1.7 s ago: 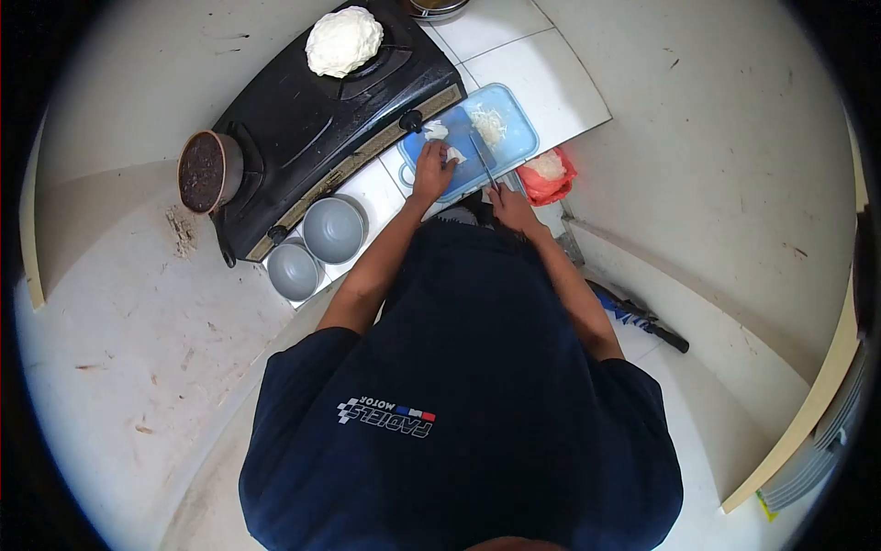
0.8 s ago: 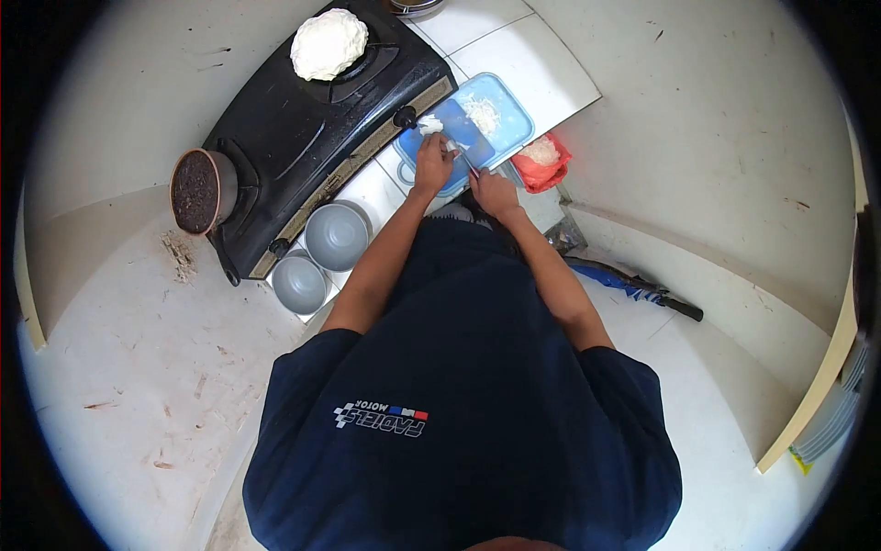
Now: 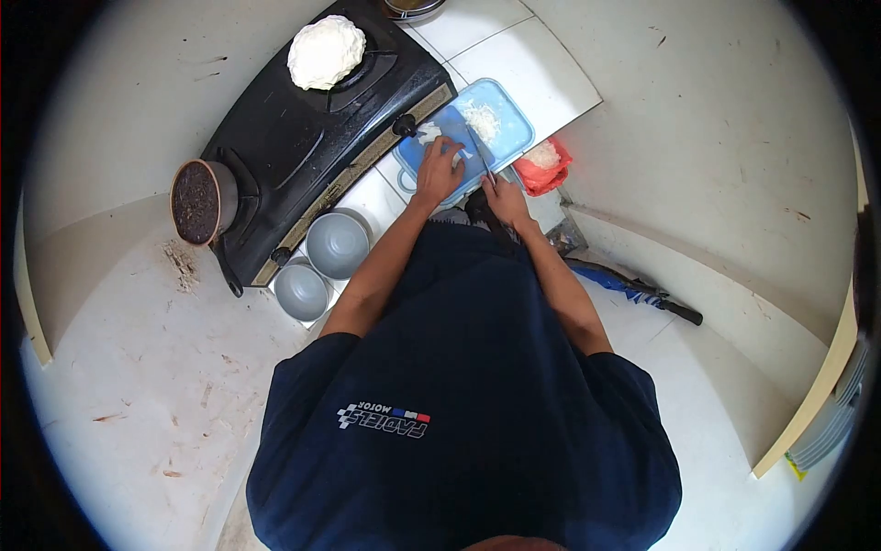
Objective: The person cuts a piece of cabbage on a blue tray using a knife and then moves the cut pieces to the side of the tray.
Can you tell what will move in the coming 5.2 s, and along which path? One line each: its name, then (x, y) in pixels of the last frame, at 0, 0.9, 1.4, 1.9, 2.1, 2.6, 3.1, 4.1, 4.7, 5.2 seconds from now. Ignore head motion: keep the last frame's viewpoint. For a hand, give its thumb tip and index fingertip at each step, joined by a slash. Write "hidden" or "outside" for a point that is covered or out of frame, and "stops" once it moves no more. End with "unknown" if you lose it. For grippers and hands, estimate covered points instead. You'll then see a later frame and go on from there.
left hand: (461, 162)/(463, 145) (458, 146)/(459, 144) (456, 146)/(457, 146) stops

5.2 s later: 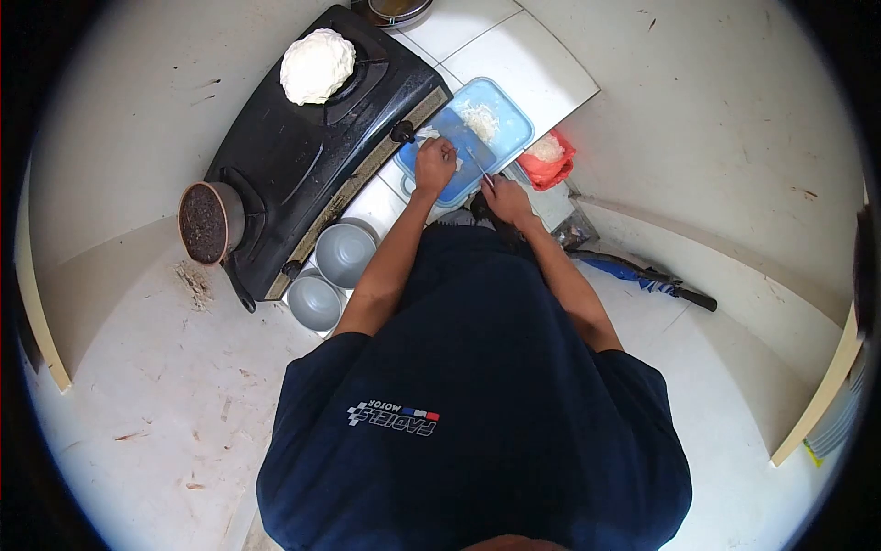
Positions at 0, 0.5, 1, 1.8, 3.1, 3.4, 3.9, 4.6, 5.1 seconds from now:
kitchen knife: (479, 165) (472, 164) (476, 163) (471, 164) (483, 148) (486, 148) (475, 170) (471, 172) (466, 170)
left hand: (451, 152)/(450, 149) (451, 150)/(449, 148) (454, 152)/(449, 150) (449, 151)/(450, 149) (450, 168)/(445, 152) (451, 174)/(447, 153) (454, 165)/(448, 152) stops
right hand: (483, 182)/(496, 188) (477, 180)/(491, 184) (482, 180)/(495, 187) (475, 181)/(487, 189) (488, 164)/(501, 169) (488, 162)/(504, 168) (475, 185)/(488, 191) stops

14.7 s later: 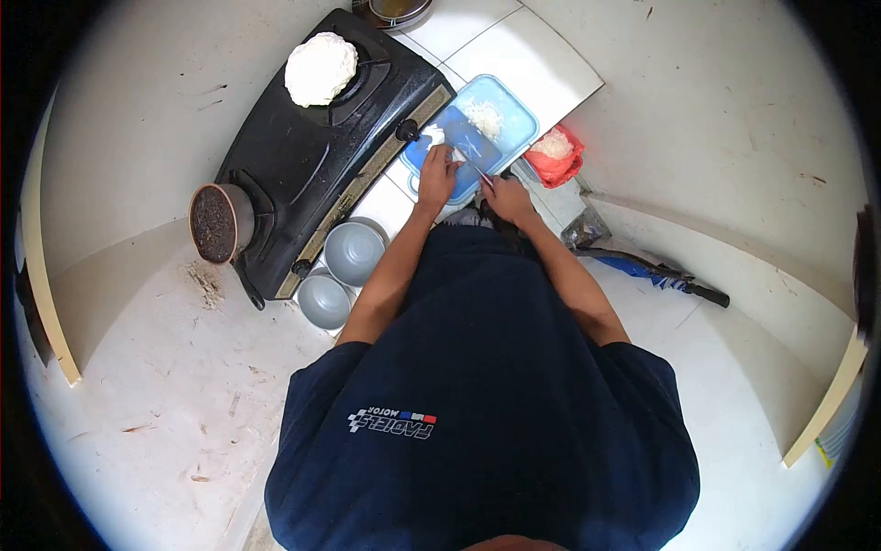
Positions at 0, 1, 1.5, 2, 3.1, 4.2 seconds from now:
kitchen knife: (475, 167) (499, 130) (522, 152) (501, 160) (479, 150) (475, 147)
left hand: (459, 163)/(451, 151) (478, 152)/(509, 132) (472, 139)/(499, 115) (455, 160)/(459, 146) (466, 152)/(462, 142) (466, 151)/(459, 143)
right hand: (481, 181)/(496, 188) (509, 157)/(522, 163) (534, 184)/(544, 190) (517, 191)/(525, 198) (498, 172)/(510, 167) (493, 170)/(507, 169)

